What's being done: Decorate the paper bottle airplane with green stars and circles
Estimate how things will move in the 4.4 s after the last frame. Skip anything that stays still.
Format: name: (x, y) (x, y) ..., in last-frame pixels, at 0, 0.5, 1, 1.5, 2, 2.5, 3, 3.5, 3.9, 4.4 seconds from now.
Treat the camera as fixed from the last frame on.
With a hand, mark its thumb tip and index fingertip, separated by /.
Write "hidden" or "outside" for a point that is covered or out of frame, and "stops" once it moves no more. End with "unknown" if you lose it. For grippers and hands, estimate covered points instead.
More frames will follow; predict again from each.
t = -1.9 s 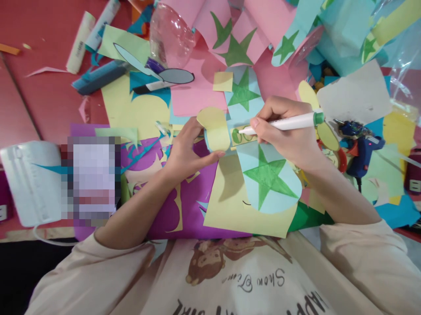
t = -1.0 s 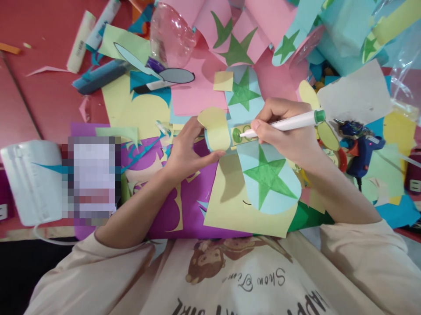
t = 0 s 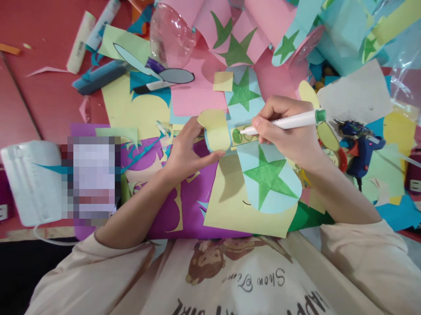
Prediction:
white marker with green end: (284, 123) (285, 124) (284, 127) (307, 106) (295, 117) (294, 117) (293, 119) stops
right hand: (251, 120)/(266, 136) (249, 122)/(269, 136) (244, 127)/(268, 140) (268, 99)/(264, 113) (247, 114)/(270, 130) (252, 116)/(269, 132) (250, 122)/(268, 135) (250, 124)/(269, 135) (250, 125)/(270, 135) (253, 126)/(272, 135)

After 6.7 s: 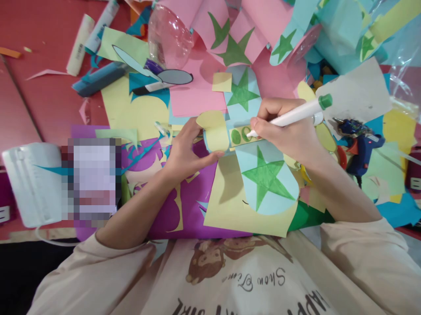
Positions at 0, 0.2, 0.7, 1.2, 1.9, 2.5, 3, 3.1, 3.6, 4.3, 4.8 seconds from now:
white marker with green end: (290, 117) (291, 116) (291, 116) (292, 116) (294, 115) (309, 116) (291, 121) (293, 120) (291, 121) (290, 123) (294, 118)
right hand: (247, 120)/(267, 132) (249, 120)/(267, 132) (250, 121)/(268, 133) (248, 119)/(270, 131) (252, 120)/(270, 131) (253, 112)/(272, 127) (242, 121)/(273, 132) (243, 118)/(275, 130) (244, 122)/(274, 131) (243, 124)/(273, 134) (246, 112)/(268, 128)

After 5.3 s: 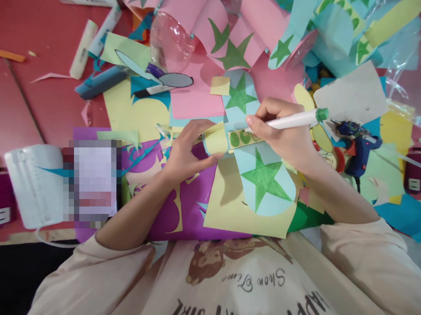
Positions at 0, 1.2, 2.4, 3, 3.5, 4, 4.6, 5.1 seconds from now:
white marker with green end: (287, 122) (291, 117) (291, 116) (289, 119) (288, 120) (290, 118) (295, 115) (290, 118)

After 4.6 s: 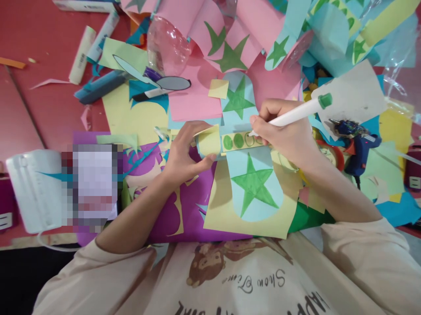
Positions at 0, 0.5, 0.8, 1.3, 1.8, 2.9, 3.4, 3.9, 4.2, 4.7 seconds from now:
right hand: (242, 118)/(269, 132) (242, 120)/(268, 131) (243, 125)/(272, 133) (248, 126)/(272, 134) (251, 129)/(274, 134) (246, 120)/(270, 130) (247, 121)/(273, 130) (252, 131)/(275, 134) (252, 131)/(276, 132) (251, 122)/(275, 130)

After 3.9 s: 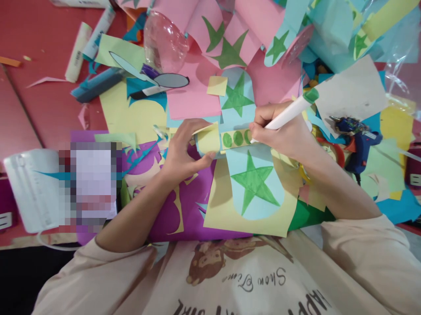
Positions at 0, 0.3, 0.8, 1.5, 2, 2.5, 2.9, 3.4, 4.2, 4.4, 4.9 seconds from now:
white marker with green end: (285, 116) (286, 115) (289, 113) (291, 113) (289, 113) (291, 113) stops
right hand: (251, 128)/(275, 131) (251, 128)/(276, 129) (250, 120)/(275, 127) (249, 118)/(275, 126) (253, 124)/(279, 128) (247, 113)/(275, 124) (251, 123)/(278, 127) (249, 115)/(274, 127) (249, 116)/(278, 127) (248, 113)/(277, 125) (247, 118)/(277, 127)

